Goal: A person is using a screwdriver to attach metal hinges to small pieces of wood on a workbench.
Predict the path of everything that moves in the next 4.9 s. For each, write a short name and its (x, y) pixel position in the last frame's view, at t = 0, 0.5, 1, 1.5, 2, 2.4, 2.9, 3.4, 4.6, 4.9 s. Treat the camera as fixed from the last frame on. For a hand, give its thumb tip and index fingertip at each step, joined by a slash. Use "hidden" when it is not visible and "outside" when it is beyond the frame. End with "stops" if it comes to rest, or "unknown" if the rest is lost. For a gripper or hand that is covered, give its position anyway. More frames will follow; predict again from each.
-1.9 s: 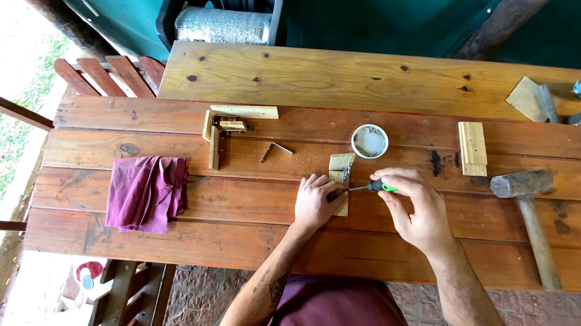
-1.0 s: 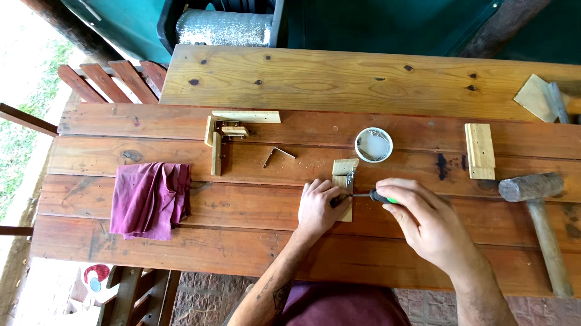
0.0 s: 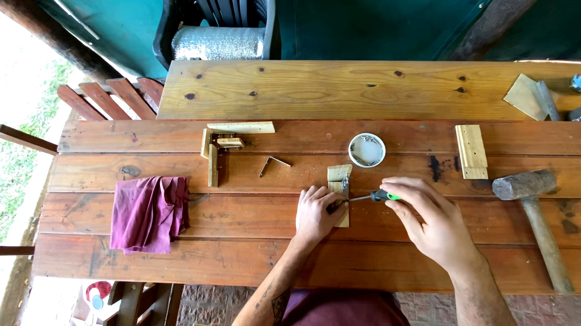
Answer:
screwdriver with black and green handle: (375, 196) (380, 199) (379, 196) (376, 196) (387, 197) (388, 200) (367, 200) (368, 203) (375, 208) (376, 205)
L-shaped wood and bracket assembly: (340, 192) (339, 191) (340, 192) (340, 191) (340, 191) (341, 191) (342, 191) (341, 193) (349, 196) (350, 198)
left hand: (346, 203)/(345, 200) (347, 203)/(345, 200) (348, 206)/(345, 201) (348, 206)/(346, 201) (347, 206)/(346, 201) (348, 203)/(347, 200) (348, 202)/(347, 201) (348, 204)/(347, 201) (360, 203)/(357, 201) (360, 202)/(358, 200)
right hand: (389, 204)/(385, 187) (375, 204)/(394, 187) (386, 202)/(381, 182) (384, 201)/(376, 189) (389, 196)/(396, 180) (388, 215)/(401, 200) (398, 202)/(388, 201) (393, 209)/(388, 209) (403, 224)/(412, 228) (409, 212)/(403, 218)

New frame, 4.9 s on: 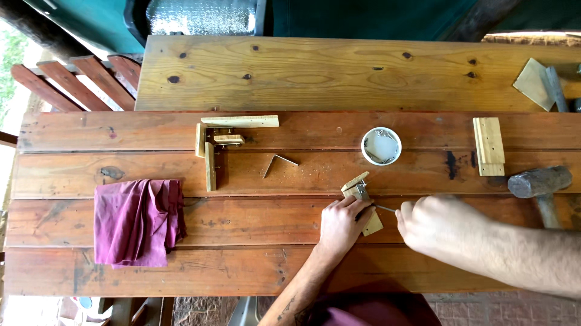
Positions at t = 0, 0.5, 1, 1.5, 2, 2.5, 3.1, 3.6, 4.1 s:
screwdriver with black and green handle: (392, 210) (402, 224) (406, 212) (386, 191) (429, 215) (491, 220) (507, 222) (495, 223) (487, 222)
L-shaped wood and bracket assembly: (361, 200) (364, 203) (364, 200) (360, 192) (368, 201) (384, 213) (396, 234) (308, 202) (253, 185)
left hand: (372, 206)/(371, 202) (370, 206)/(370, 200) (370, 206)/(370, 202) (370, 205)/(372, 204) (371, 205)/(372, 205) (362, 224)/(358, 222) (354, 230)/(357, 211) (291, 202)/(270, 170) (240, 183)/(237, 168)
right hand: (429, 219)/(423, 226) (437, 224)/(423, 219) (432, 213)/(434, 215) (448, 222)/(409, 214) (436, 215)/(427, 208) (451, 221)/(455, 209) (452, 216)/(456, 206) stops

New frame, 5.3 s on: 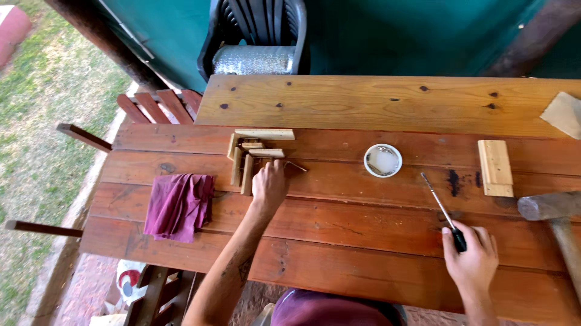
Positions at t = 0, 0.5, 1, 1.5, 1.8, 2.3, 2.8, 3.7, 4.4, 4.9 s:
screwdriver with black and green handle: (447, 216) (453, 212) (448, 203) stops
metal angle bracket: (293, 165) (337, 198) (336, 199) (335, 197) (327, 193) (339, 200) (345, 197) stops
small drilled wood piece: (497, 163) (497, 163) (496, 161) (452, 161) (369, 206) (356, 205) stops
left hand: (285, 180)/(279, 171) (332, 191)/(328, 191) (330, 190)/(330, 192) (330, 189)/(328, 191) (316, 185)/(318, 186) (339, 194)/(335, 191) (344, 189)/(336, 189) (347, 190)/(340, 187) (349, 192)/(341, 184) (343, 200)/(343, 194)
right hand: (448, 230)/(453, 223) (451, 225)/(456, 218) (474, 184)/(481, 180) (444, 176)/(455, 170) (367, 225)/(372, 214) (350, 228)/(359, 213) (349, 227)/(351, 215) (347, 228)/(351, 215) (347, 229)/(351, 216) (344, 233)/(351, 218)

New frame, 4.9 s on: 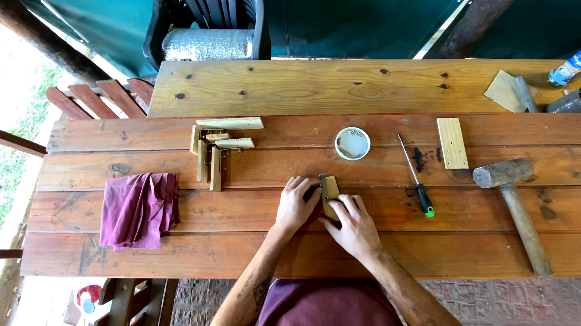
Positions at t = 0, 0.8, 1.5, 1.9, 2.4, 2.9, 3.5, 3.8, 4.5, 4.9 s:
screwdriver with black and green handle: (417, 179) (417, 179) (417, 179) (417, 179) (417, 179) (417, 179) (417, 179) (417, 179) (463, 175) (361, 184)
right hand: (323, 221)/(329, 205) (356, 169)/(355, 170) (361, 140)/(359, 140) (353, 146)/(352, 145) (349, 149)/(351, 148) (327, 187)/(324, 186) (326, 192)/(323, 192) (352, 186)/(350, 172) (474, 175)/(496, 162) (376, 187)/(377, 171)

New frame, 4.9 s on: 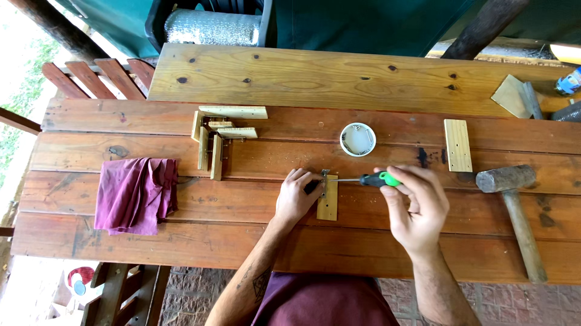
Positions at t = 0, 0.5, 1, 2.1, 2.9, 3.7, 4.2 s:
screwdriver with black and green handle: (370, 180) (349, 174) (345, 169) (339, 162) (348, 155) (354, 161) (328, 165)
right hand: (387, 184)/(389, 168) (369, 180)/(366, 163) (354, 174)/(365, 159) (347, 176)/(345, 159) (352, 171)/(351, 153) (371, 177)/(384, 163) (371, 175)/(376, 180)

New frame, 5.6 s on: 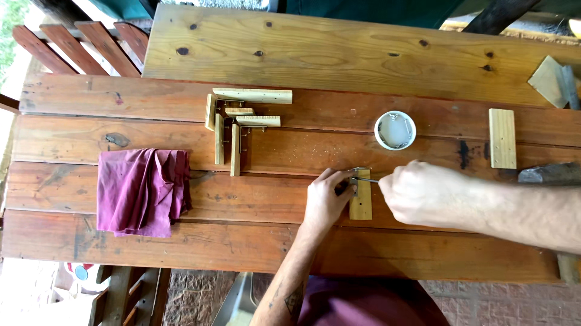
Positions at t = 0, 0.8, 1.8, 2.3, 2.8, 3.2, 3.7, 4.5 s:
screwdriver with black and green handle: (375, 181) (382, 185) (480, 209) (574, 205) outside stops
right hand: (411, 192)/(413, 196) (423, 186)/(417, 196) (413, 190)/(415, 186) (463, 198)/(468, 189) (451, 164)/(458, 158) (394, 123)/(399, 121) (379, 172)/(376, 173) (364, 194)/(362, 192)

